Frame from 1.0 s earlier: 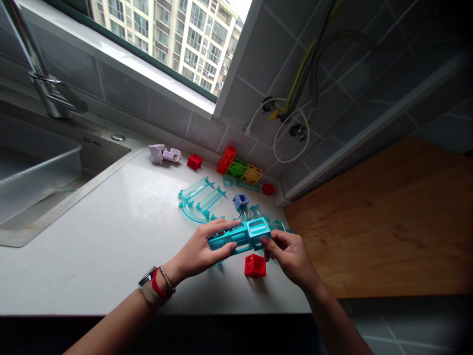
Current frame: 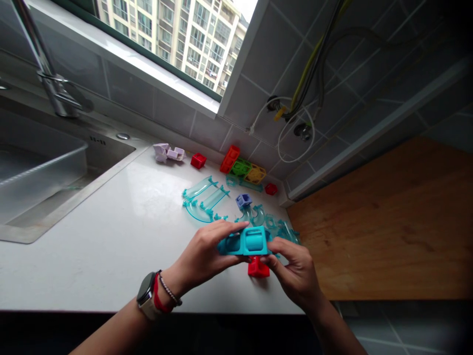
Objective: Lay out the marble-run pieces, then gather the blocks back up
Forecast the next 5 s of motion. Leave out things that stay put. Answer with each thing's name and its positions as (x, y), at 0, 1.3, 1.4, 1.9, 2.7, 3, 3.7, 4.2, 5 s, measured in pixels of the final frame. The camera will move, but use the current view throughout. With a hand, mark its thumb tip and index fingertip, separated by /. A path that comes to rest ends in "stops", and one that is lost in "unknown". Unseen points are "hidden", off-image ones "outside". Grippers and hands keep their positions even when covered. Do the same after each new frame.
teal block stack: (244, 243) (234, 264) (235, 232) (218, 147) (220, 156) stops
left hand: (247, 259)/(249, 227) (239, 263)/(247, 218) (229, 235)/(233, 203) (200, 198)/(203, 200) (202, 196)/(205, 200) (202, 197)/(207, 201) (203, 199)/(207, 203) (206, 203)/(207, 204) (208, 205)/(208, 204)
right hand: (264, 258)/(261, 262) (259, 261)/(240, 225) (256, 228)/(238, 200) (224, 141)/(221, 129) (228, 156)/(228, 146) (228, 156)/(229, 146) (230, 160)/(228, 146) (230, 161)/(229, 152) (228, 161)/(228, 155)

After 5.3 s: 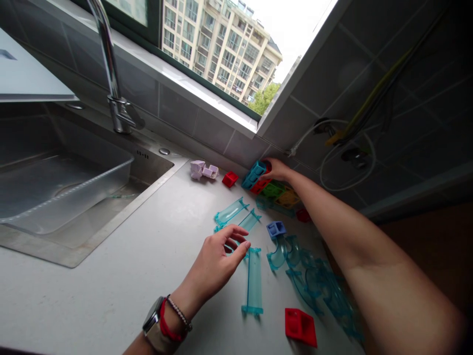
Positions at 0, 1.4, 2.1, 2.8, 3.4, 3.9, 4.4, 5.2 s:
red cube block: (230, 179) outside outside (403, 343) (398, 297) (391, 303) (379, 300) (384, 294)
red cube block: (300, 326) (300, 326) (300, 326) (328, 336) (366, 301) (352, 284) (342, 283) (350, 286)
left hand: (252, 241)/(249, 239) (323, 317)/(313, 308) outside/(318, 329) outside/(335, 318) (395, 315)/(370, 272) (367, 299)/(399, 272) (356, 303)/(388, 271) (411, 323)/(386, 268)
right hand: (260, 178)/(262, 162) outside outside outside/(391, 320) (406, 314)/(409, 291) (387, 311)/(382, 287) (375, 309)/(371, 286) (385, 306)/(370, 285)

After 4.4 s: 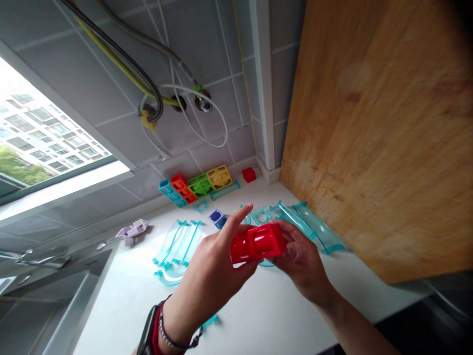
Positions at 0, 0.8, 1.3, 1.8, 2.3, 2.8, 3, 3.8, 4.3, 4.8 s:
red cube block: (269, 241) (276, 226) (275, 231) (278, 227) (279, 227) (269, 237) (264, 241) (262, 246) (266, 244) (268, 249)
red cube block: (243, 248) (255, 241) (269, 257) (272, 256) (273, 254) (276, 262) (273, 266) (269, 270) (275, 273) (281, 282)
red cube block: (248, 175) (248, 175) (248, 175) (250, 178) (241, 180) (248, 209) (247, 216) (247, 218) (252, 218) (252, 221)
left hand: (253, 262)/(254, 207) (271, 258)/(259, 201) (256, 174)/(252, 166) (255, 183)/(252, 176) (254, 180)/(245, 178) (254, 213)/(248, 205) (252, 224)/(247, 213) (251, 220)/(247, 210) (250, 215)/(245, 210) (256, 230)/(261, 223)
right hand: (268, 254)/(271, 225) (275, 243)/(268, 225) (289, 233)/(268, 228) (294, 229)/(270, 226) (292, 226)/(273, 226) (279, 239)/(270, 240) (271, 242)/(264, 240) (269, 245)/(262, 242) (278, 238)/(264, 250) (284, 241)/(263, 251)

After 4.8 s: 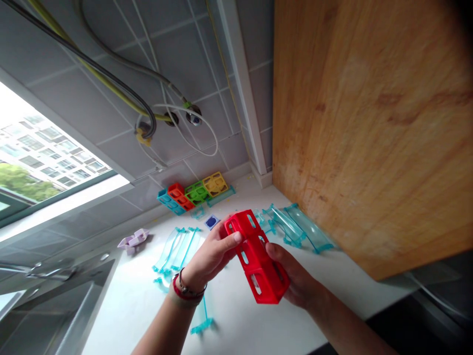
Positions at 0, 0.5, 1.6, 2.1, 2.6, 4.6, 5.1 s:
red cube block: (253, 251) (251, 255) (235, 230) (241, 236) (243, 239) (144, 225) (159, 214)
red cube block: (268, 282) (266, 286) (255, 246) (258, 253) (259, 255) (149, 234) (164, 222)
red cube block: (242, 225) (239, 228) (213, 218) (222, 224) (222, 225) (129, 220) (150, 208)
left hand: (241, 234)/(248, 227) (240, 242)/(246, 215) (227, 218)/(224, 208) (239, 226)/(232, 209) (241, 227)/(235, 211) (146, 213)/(146, 214) (162, 208)/(160, 207)
right hand: (267, 242)/(250, 253) (267, 246)/(251, 258) (266, 241)/(262, 219) (259, 244)/(255, 231) (259, 245)/(256, 232) (224, 309)/(219, 297) (221, 318)/(213, 307)

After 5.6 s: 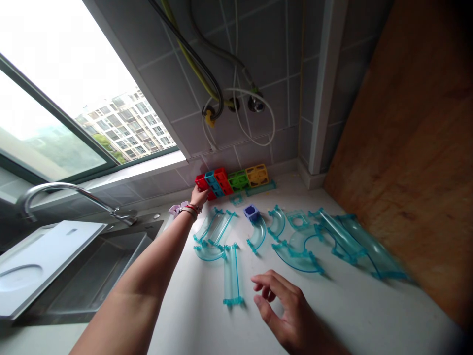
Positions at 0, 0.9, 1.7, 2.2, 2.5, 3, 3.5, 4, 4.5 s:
left hand: (208, 183)/(208, 182) (211, 185)/(209, 183) (210, 184)/(211, 183) (216, 183)/(214, 182) (214, 186)/(211, 184) (196, 307)/(199, 294) (204, 340)/(216, 337) (217, 307)/(227, 283) (216, 294)/(225, 287)
right hand: (261, 301)/(252, 287) (258, 308)/(246, 294) (254, 310)/(244, 298) (256, 310)/(245, 297) (255, 310)/(244, 297) (253, 311)/(245, 302) (263, 294)/(260, 304) (275, 286)/(272, 296) (246, 238)/(244, 230)

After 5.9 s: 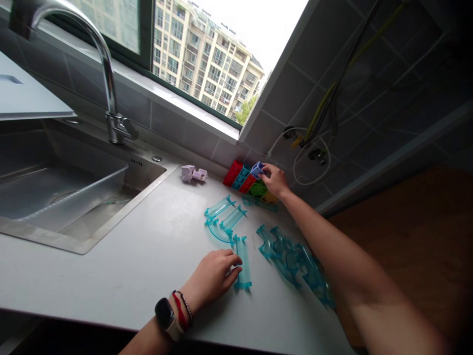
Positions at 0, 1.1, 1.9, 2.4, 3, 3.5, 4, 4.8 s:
periwinkle blue cube block: (258, 170) (250, 164) stops
left hand: (240, 268)/(242, 271) (240, 272)/(242, 274) (239, 273)/(241, 273) (240, 273)/(241, 273) (238, 269)/(233, 266) (232, 273)/(228, 263) (234, 276)/(227, 269) (276, 234)/(270, 227)
right hand: (261, 175)/(261, 173) (248, 170)/(253, 161) (255, 182)/(260, 169) (287, 316)/(279, 307) (302, 318)/(292, 314) (298, 304)/(293, 300) (299, 311)/(292, 308) (299, 314)/(292, 311)

